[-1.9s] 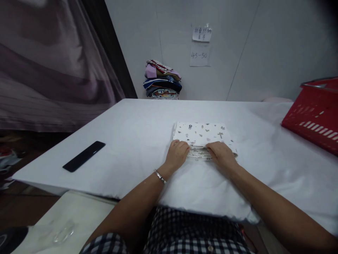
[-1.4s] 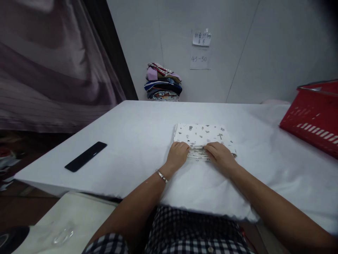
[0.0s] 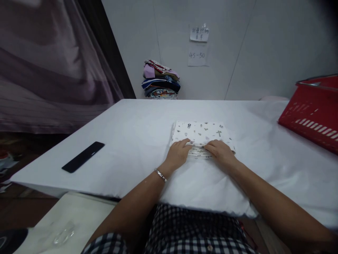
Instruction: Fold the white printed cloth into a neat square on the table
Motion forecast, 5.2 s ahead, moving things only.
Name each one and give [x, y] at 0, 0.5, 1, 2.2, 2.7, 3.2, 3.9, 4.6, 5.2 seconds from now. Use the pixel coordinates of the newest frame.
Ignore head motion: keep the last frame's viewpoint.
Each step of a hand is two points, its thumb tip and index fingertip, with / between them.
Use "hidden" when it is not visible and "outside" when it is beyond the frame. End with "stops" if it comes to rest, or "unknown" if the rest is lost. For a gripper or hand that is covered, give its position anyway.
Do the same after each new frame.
left hand: [187, 150]/[192, 149] [190, 148]/[191, 149] [189, 146]/[189, 148] [196, 150]/[195, 152] [194, 149]/[195, 149] [193, 148]/[194, 148] [197, 153]/[196, 153] [196, 150]/[196, 147] [193, 153]/[193, 148]
right hand: [210, 149]/[204, 150] [207, 150]/[202, 149] [207, 148]/[203, 148] [207, 147]/[204, 148] [203, 152]/[201, 147] [207, 148]/[203, 145] [206, 149]/[204, 149] stops

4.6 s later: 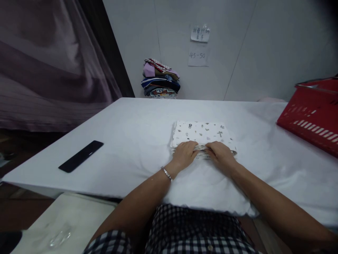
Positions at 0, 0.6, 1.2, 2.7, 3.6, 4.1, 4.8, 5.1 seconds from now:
right hand: [207, 150]/[205, 149] [207, 151]/[205, 149] [207, 152]/[204, 150] [210, 154]/[205, 151] [209, 155]/[204, 151] [224, 155]/[218, 148] [230, 152]/[229, 142] [235, 154]/[232, 141]

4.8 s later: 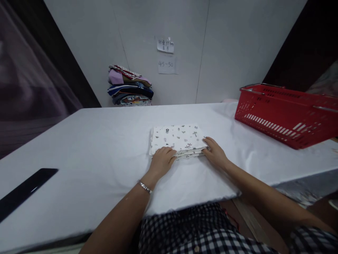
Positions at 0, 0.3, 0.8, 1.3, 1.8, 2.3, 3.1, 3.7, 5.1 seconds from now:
left hand: [175, 157]/[176, 154] [175, 157]/[177, 154] [175, 157]/[176, 155] [175, 159]/[176, 158] [152, 148]/[151, 153] [157, 152]/[151, 160] [155, 149]/[150, 159] [152, 151]/[153, 158] [154, 154]/[151, 158]
right hand: [205, 149]/[203, 140] [208, 149]/[204, 138] [209, 151]/[205, 145] [192, 153]/[189, 141] [193, 157]/[191, 145] [193, 157]/[191, 146] [181, 158]/[176, 145] [158, 150]/[155, 150] [157, 153]/[155, 153]

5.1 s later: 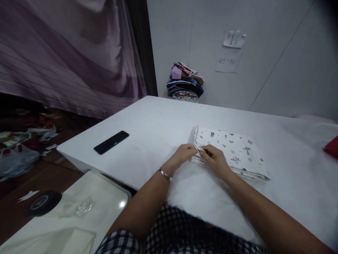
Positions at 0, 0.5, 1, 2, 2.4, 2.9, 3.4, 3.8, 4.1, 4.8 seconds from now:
right hand: [201, 151]/[199, 151] [201, 152]/[198, 153] [206, 150]/[201, 150] [208, 147]/[203, 148] [201, 156]/[194, 150] [204, 154]/[196, 148] [202, 155]/[196, 149] [203, 158]/[195, 151] [207, 158]/[200, 157] [259, 172]/[251, 169]

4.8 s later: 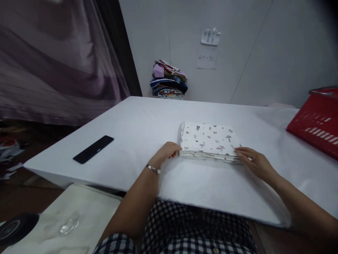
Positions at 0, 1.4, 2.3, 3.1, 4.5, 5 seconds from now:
white printed cloth: [209, 140] [208, 140] [205, 146] stops
right hand: [238, 155]/[232, 154] [191, 133]/[189, 125] [188, 128]/[184, 129] [185, 125]/[184, 126] [187, 128]/[187, 127] [186, 122]/[185, 121]

